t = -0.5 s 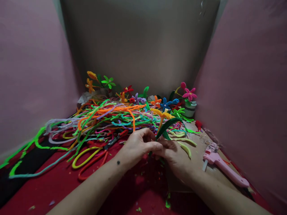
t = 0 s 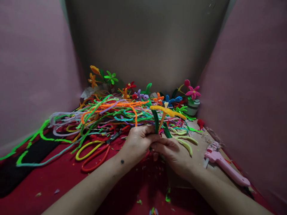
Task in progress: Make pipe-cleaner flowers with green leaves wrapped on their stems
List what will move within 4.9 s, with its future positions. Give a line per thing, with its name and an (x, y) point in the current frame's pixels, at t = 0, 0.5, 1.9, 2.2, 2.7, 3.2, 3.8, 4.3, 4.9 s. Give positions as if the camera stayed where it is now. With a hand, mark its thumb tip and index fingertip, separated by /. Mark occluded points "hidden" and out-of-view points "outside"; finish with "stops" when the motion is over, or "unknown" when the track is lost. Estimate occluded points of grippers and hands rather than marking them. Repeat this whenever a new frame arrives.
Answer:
orange pipe-cleaner flower with green leaf: (160, 126) (156, 124) (155, 127) (157, 124) (152, 123) (156, 126) (150, 125) (156, 122) (155, 122)
small roll of green floral tape: hidden hidden (157, 160) (157, 153) (153, 156) (155, 163) (157, 154) hidden hidden
left hand: (161, 137)/(158, 142) (160, 134)/(162, 139) (158, 139)/(162, 135) (158, 136)/(156, 130) (158, 139)/(157, 139) (158, 143)/(163, 138) (159, 137)/(152, 141) (159, 135)/(157, 136) (160, 139)/(159, 135)
right hand: (152, 143)/(150, 152) (155, 149)/(148, 151) (154, 149)/(144, 158) (155, 144)/(148, 153) (153, 146)/(144, 157) (156, 157)/(146, 162) (155, 144)/(146, 150) (154, 146)/(148, 153) (153, 147)/(147, 157)

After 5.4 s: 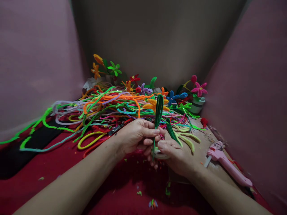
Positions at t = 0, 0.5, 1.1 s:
small roll of green floral tape: (161, 156) (159, 150) hidden
left hand: (162, 132)/(164, 134) (160, 129)/(161, 130) (158, 129)/(152, 133)

